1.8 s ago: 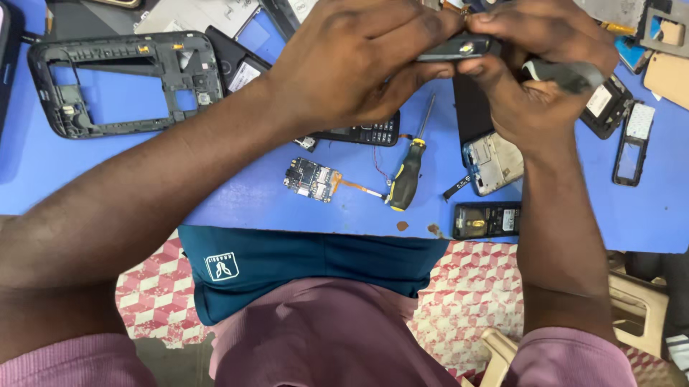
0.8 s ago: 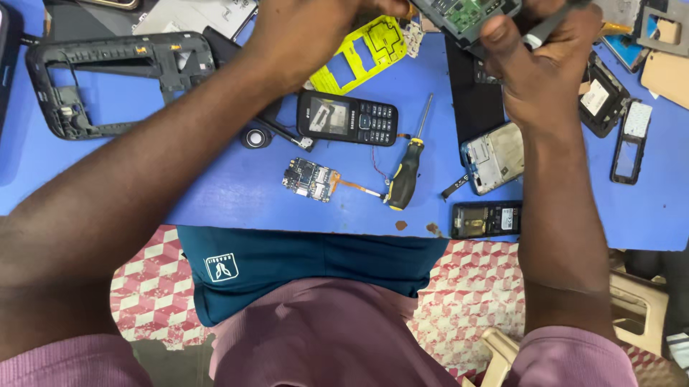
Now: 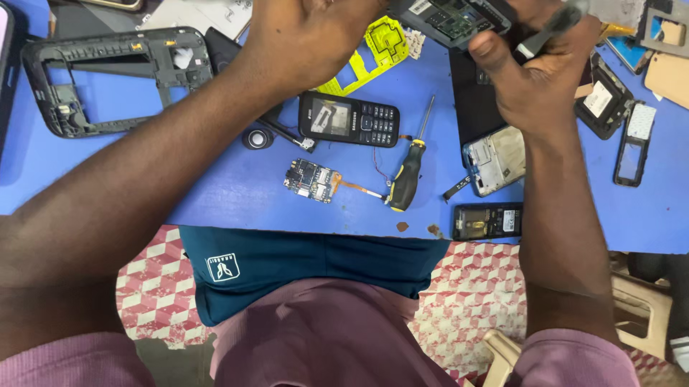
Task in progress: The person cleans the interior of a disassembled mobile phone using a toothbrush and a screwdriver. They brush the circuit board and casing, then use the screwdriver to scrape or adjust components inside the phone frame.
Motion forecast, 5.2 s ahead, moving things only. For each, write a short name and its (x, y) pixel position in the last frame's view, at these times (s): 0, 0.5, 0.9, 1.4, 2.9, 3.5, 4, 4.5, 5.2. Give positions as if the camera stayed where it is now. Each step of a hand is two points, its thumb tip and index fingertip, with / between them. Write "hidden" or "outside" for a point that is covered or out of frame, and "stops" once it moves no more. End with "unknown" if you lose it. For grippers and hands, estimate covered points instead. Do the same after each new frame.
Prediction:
gray opened mobile phone: (452, 18) (433, 17) (437, 22) (446, 14) (462, 13) (479, 7) (475, 5) (454, 18) (442, 17)
gray and white toothbrush: (538, 41) (551, 64) (551, 67) (530, 28) (515, 44) (556, 40) (563, 20) (543, 31) (534, 28)
left hand: outside/(385, 7) (427, 46)/(413, 8) (423, 45)/(427, 13) outside/(389, 18) outside/(405, 30) outside/(377, 23) unknown
right hand: (481, 42)/(526, 11) (475, 53)/(493, 11) (468, 61)/(499, 18) (486, 28)/(478, 32) outside/(522, 9) (496, 19)/(516, 5) (528, 7)/(534, 27) (485, 36)/(507, 2) (458, 42)/(477, 1)

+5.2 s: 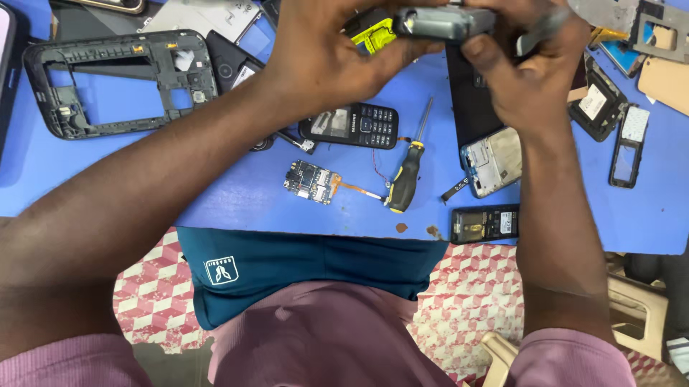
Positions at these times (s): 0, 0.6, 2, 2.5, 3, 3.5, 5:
gray opened mobile phone: (446, 23) (443, 47) (459, 34) (456, 33) (458, 26) (459, 26) (458, 48)
gray and white toothbrush: (536, 35) (518, 103) (495, 54) (492, 63) (532, 31) (528, 28) (552, 50)
right hand: (461, 48)/(481, 8) (445, 58)/(465, 41) (446, 85)/(505, 0) (452, 74)/outside (452, 73)/outside (434, 67)/outside (497, 51)/(503, 28)

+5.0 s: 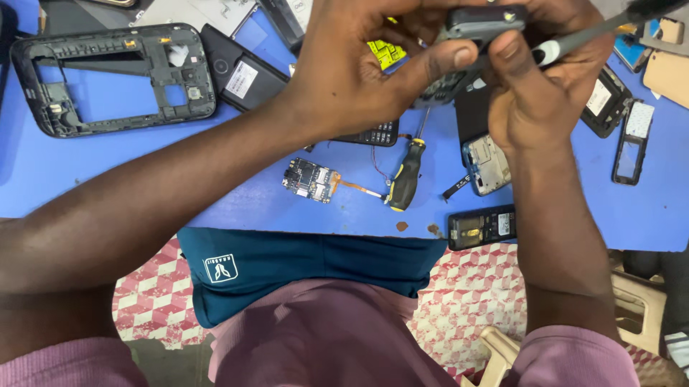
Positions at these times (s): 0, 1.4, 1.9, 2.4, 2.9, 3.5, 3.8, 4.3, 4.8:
gray opened mobile phone: (465, 45) (455, 52) (458, 65) (496, 34) (503, 28) (483, 40) (477, 33) (456, 64) (445, 45)
gray and white toothbrush: (562, 47) (553, 49) (573, 80) (623, 39) (632, 37) (591, 47) (597, 39) (561, 89) (563, 77)
left hand: (461, 64)/(460, 19) (437, 75)/(437, 49) (436, 87)/(446, 57) (435, 85)/(432, 28) (443, 62)/(449, 13) (447, 64)/(446, 24) (439, 58)/(436, 14) (441, 90)/(452, 40) (445, 83)/(453, 15)
right hand: (505, 48)/(511, 24) (502, 69)/(502, 24) (479, 84)/(496, 42) (595, 25)/(588, 18) (598, 29)/(586, 35) (554, 45)/(545, 14) (563, 27)/(557, 27) (454, 95)/(489, 32) (467, 74)/(498, 31)

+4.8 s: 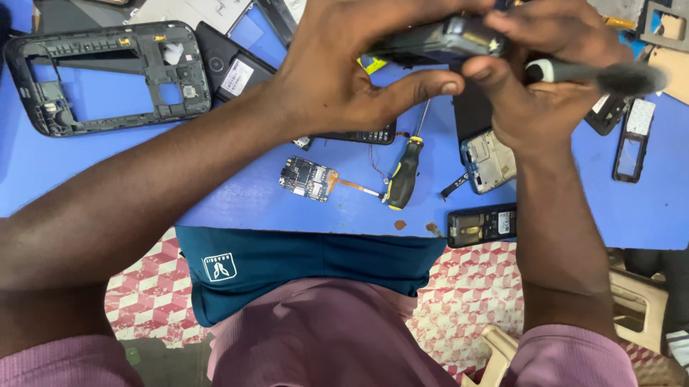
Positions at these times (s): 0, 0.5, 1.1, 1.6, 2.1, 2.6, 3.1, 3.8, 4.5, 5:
gray opened mobile phone: (444, 41) (443, 43) (442, 36) (443, 49) (369, 38) (369, 50) (369, 53) (373, 55) (369, 35) (364, 12)
gray and white toothbrush: (565, 72) (559, 58) (558, 67) (550, 52) (523, 29) (520, 32) (524, 34) (473, 61) stops
small black phone with white label: (482, 225) (482, 225) (482, 225) (482, 225) (482, 225) (482, 225) (482, 225) (482, 225) (510, 224) (526, 178)
left hand: (444, 80)/(450, 9) (445, 71)/(457, 20) (453, 71)/(451, 33) (458, 68)/(456, 32) (365, 8)/(356, 14) (350, 31)/(340, 33) (347, 36)/(337, 36) (347, 38)/(335, 37) unknown
right hand: (467, 70)/(498, 26) (470, 78)/(496, 27) (468, 65)/(500, 32) (492, 48)/(524, 19) outside/(573, 15) (484, 31)/(486, 24) (465, 62)/(483, 42) (459, 108)/(464, 80) (497, 247)/(493, 217) (546, 45)/(552, 8)

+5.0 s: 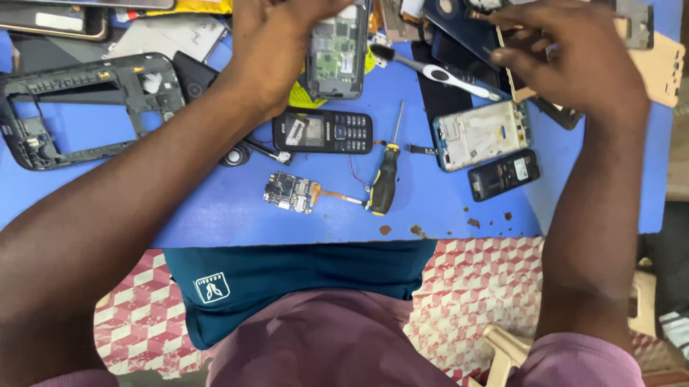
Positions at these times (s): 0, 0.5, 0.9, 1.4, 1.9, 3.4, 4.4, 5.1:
gray opened mobile phone: (337, 43) (348, 57) (347, 63) (349, 67) (350, 67) (370, 102) stops
copper precision screwdriver: (487, 17) (491, 29) (513, 25) (449, 85) (448, 84) (478, 55) stops
left hand: outside/(333, 5) (353, 16)/(349, 22) (356, 23)/(356, 25) (360, 24)/(359, 34) (354, 25)/(353, 37) (389, 98)/(381, 79) stops
right hand: (505, 59)/(505, 28) (481, 49)/(482, 33) (542, 24)/(554, 10) (452, 70)/(464, 44) (454, 69)/(468, 44) (514, 31)/outside (508, 33)/(538, 1) (507, 35)/outside

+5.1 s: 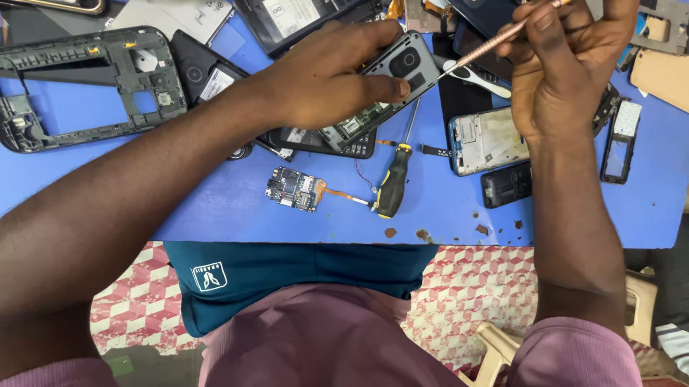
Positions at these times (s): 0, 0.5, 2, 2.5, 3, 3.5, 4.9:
copper precision screwdriver: (500, 39) (508, 35) (519, 49) (519, 47) (515, 58) (488, 75) (479, 103)
left hand: (404, 89)/(392, 67) (398, 87)/(391, 38) (401, 80)/(396, 51) (400, 81)/(396, 61) (398, 80)/(391, 61) (400, 85)/(394, 61) (400, 98)/(392, 79)
right hand: (540, 17)/outside (554, 15)/outside (549, 43)/(609, 26) (548, 42)/(607, 23) (535, 55)/(601, 43) (481, 81)/(545, 65) (457, 108)/(515, 89)

